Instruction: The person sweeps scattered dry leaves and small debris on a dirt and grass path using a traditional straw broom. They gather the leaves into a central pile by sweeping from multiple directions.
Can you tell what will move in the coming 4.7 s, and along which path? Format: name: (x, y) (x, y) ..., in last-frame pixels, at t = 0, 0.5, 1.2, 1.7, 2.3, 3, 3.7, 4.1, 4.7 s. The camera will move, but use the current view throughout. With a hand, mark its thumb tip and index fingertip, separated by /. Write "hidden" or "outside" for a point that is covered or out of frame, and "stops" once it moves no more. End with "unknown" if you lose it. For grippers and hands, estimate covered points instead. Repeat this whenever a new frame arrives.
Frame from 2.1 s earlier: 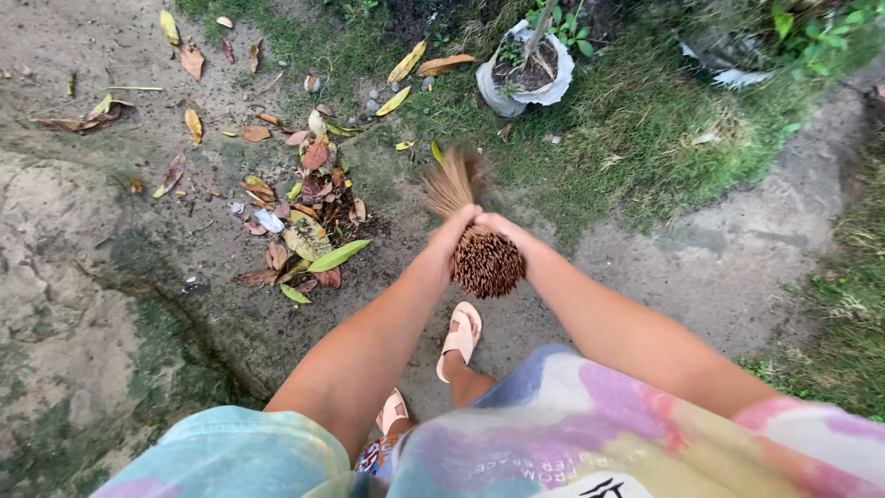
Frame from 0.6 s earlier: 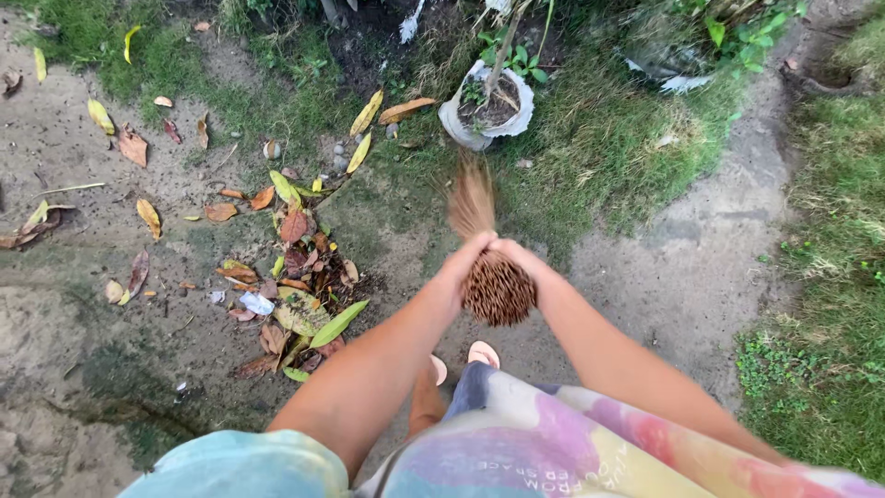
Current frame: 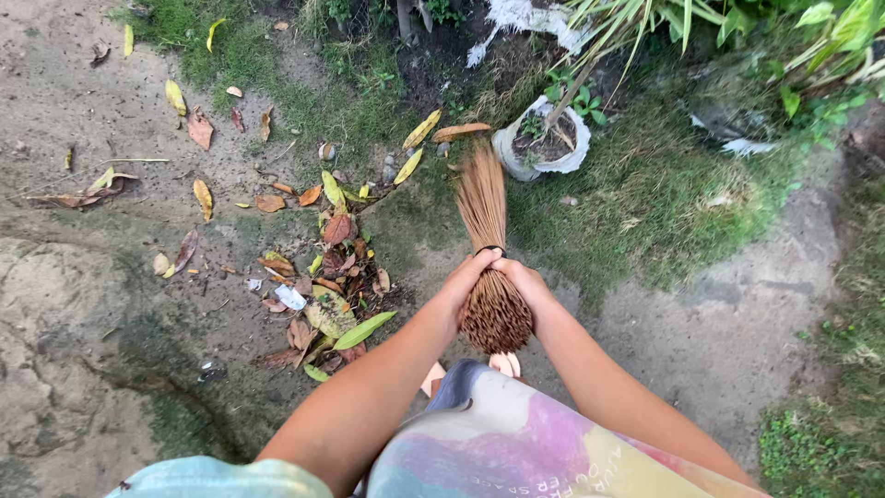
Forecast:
straw broom: (488, 250) (452, 187) (497, 144) (518, 109) (491, 121) (456, 187) (443, 213) (412, 246) (394, 269)
left hand: (492, 254)/(497, 257) (468, 175)/(459, 177) (516, 111)/(501, 131) (520, 86)/(526, 106) (493, 111)/(489, 130) (465, 177)/(471, 190) (460, 204)/(448, 219) (418, 227)/(430, 236) (392, 255)/(407, 261)
right hand: (497, 262)/(488, 269) (473, 188)/(461, 190) (516, 137)/(512, 157) (519, 110)/(512, 127) (495, 120)/(484, 135) (458, 185)/(436, 197) (458, 214)/(441, 226) (419, 239)/(417, 254) (400, 261)/(389, 277)

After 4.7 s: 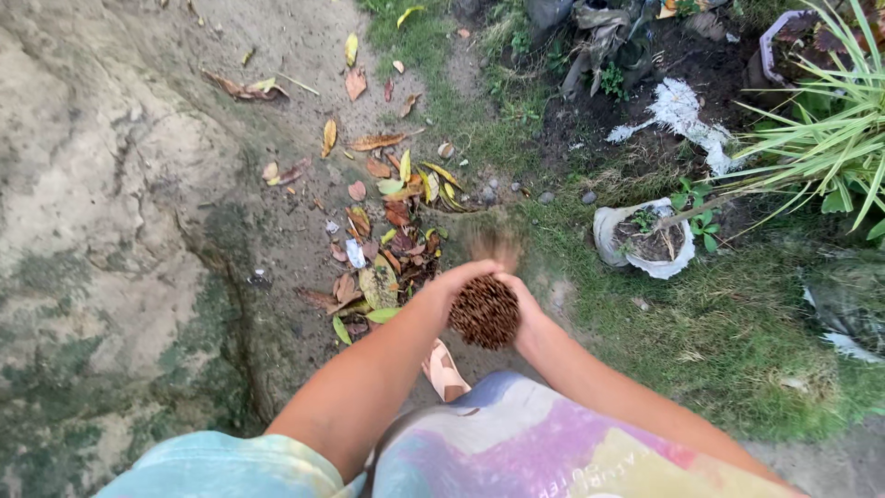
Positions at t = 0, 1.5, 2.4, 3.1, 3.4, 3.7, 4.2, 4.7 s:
straw broom: (488, 277) (484, 208) (535, 345) (562, 367) (519, 295) (529, 381) (468, 325) (418, 465)
pile of dry leaves and debris: (383, 249) (450, 216) (483, 293) (484, 277) (471, 243) (468, 261) (407, 284) (385, 313)
left hand: (494, 265)/(501, 276) (496, 193)/(487, 198) (536, 345)/(544, 333) (543, 345)/(558, 337) (526, 317)/(530, 303) (528, 374)/(530, 356) (468, 427)/(460, 423) (402, 446)/(434, 421)
right hand: (499, 273)/(481, 282) (492, 203)/(483, 228) (536, 345)/(536, 360) (549, 348)/(558, 365) (518, 307)/(522, 316) (527, 381)/(539, 401) (461, 338)/(468, 354) (426, 460)/(422, 471)

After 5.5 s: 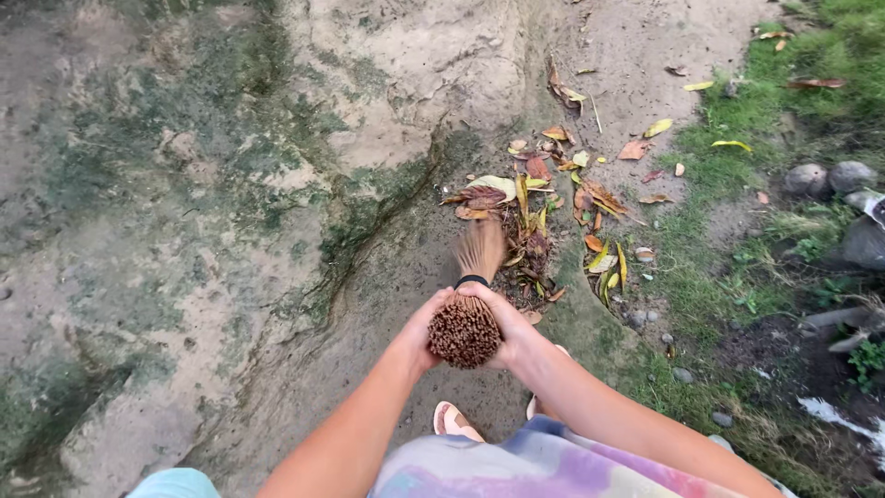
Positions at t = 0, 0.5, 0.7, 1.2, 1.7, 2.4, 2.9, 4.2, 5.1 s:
straw broom: (472, 282) (502, 254) (551, 224) (509, 255) (598, 194) (639, 265) (620, 355) (759, 363) (778, 344)
pile of dry leaves and debris: (536, 208) (569, 189) (590, 171) (625, 167) (649, 151) (670, 169) (684, 236) (745, 247) (746, 210)
left hand: (446, 291)/(465, 299) (479, 283)/(483, 288) (492, 269)/(493, 275) (486, 268)/(497, 277) (520, 252)/(522, 262) (642, 269)/(654, 278) (632, 337)/(650, 349) (754, 366)/(771, 384) (754, 349)/(765, 364)
right hand: (459, 286)/(446, 298) (508, 254)/(498, 271) (544, 229)/(530, 242) (540, 247)/(521, 264) (598, 200)/(579, 213) (658, 274)/(646, 280) (675, 352)/(663, 361) (774, 385)/(753, 388) (788, 364)/(768, 356)

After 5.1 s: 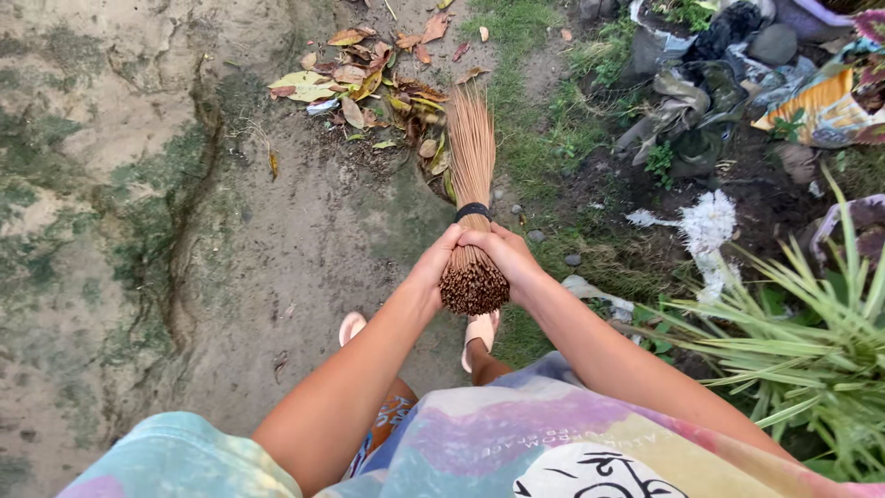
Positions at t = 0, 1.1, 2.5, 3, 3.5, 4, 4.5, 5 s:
straw broom: (473, 214) (276, 172) (390, 391) (410, 411) (403, 291) (434, 245) (474, 216) (429, 174)
pile of dry leaves and debris: (373, 94) (206, 50) (386, 85) stops
left hand: (462, 226)/(482, 233) (268, 190)/(289, 192) (410, 385)/(413, 396) (414, 392)/(411, 409) (408, 306)/(399, 315) (418, 244)/(429, 247) (470, 215)/(467, 230) (427, 201)/(426, 186)
right hand: (466, 236)/(465, 230) (250, 198)/(267, 193) (391, 414)/(372, 410) (387, 425)/(380, 411) (385, 307)/(371, 294) (394, 242)/(425, 252) (460, 210)/(444, 206) (425, 210)/(404, 198)

